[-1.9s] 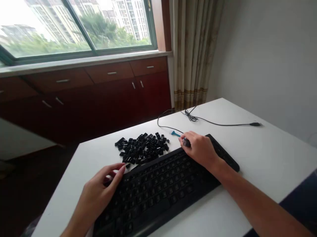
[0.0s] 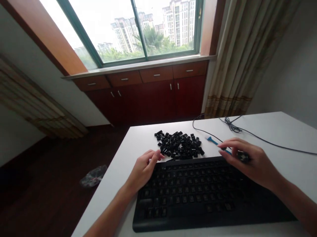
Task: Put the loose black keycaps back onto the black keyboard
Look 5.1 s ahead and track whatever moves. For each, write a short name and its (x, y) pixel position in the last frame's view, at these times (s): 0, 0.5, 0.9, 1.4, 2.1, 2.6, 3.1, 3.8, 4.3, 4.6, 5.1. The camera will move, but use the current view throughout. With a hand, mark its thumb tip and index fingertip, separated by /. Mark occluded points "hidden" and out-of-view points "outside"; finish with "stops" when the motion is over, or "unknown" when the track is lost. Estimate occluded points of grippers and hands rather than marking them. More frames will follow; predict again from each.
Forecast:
handful of black keycaps: (243, 157) (228, 164) (228, 164) (227, 166) (212, 172) (211, 173) (243, 153) (218, 140) (210, 167) (209, 168) (228, 154)
black keycap: (222, 148) (211, 158) (210, 157) (209, 158) (196, 165) stops
black keycap: hidden hidden hidden hidden hidden hidden hidden (195, 138) (196, 164) (195, 164) (209, 150)
left hand: (160, 152)/(165, 158) (150, 146)/(162, 159) (165, 160)/(166, 159) (166, 162)/(165, 160) (165, 162)/(166, 161) (165, 162)/(166, 162) (165, 161)/(166, 161) (151, 146)/(152, 141) (155, 149)/(156, 145) stops
right hand: (224, 154)/(220, 149) (218, 164)/(211, 158) (218, 164)/(213, 160) (217, 164)/(211, 160) (206, 168)/(198, 168) (204, 169)/(199, 169) (219, 145)/(224, 158) (195, 135)/(210, 155) (201, 168)/(196, 163) (199, 166)/(196, 163) (214, 154)/(211, 151)

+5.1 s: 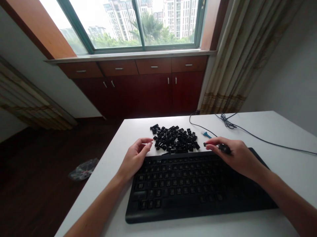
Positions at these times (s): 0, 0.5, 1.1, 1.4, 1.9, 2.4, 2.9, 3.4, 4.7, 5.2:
handful of black keycaps: (224, 149) (223, 154) (211, 163) (209, 160) (207, 145) (215, 142) (220, 148) (239, 138) (277, 145) (294, 145)
black keycap: (205, 144) (205, 150) (197, 158) stops
black keycap: hidden hidden hidden hidden (198, 144) (198, 143) (201, 147) (220, 134) (252, 137) (263, 139)
right hand: (210, 148)/(207, 145) (210, 154)/(206, 150) (201, 160)/(199, 160) (200, 157)/(198, 156) (199, 146)/(200, 146) (201, 145)/(198, 139) (201, 154)/(200, 144) (222, 138)/(220, 132) (257, 144)/(249, 134) (271, 141)/(255, 135)

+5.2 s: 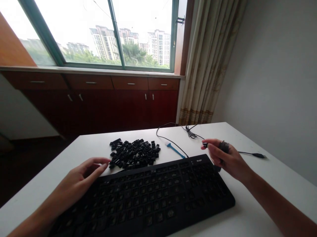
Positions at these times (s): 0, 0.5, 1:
handful of black keycaps: (224, 147) (219, 160) (222, 163)
black keycap: (205, 145) (203, 160) (206, 163)
right hand: (209, 146)/(202, 142) (206, 165)/(201, 162) (210, 169)/(209, 168)

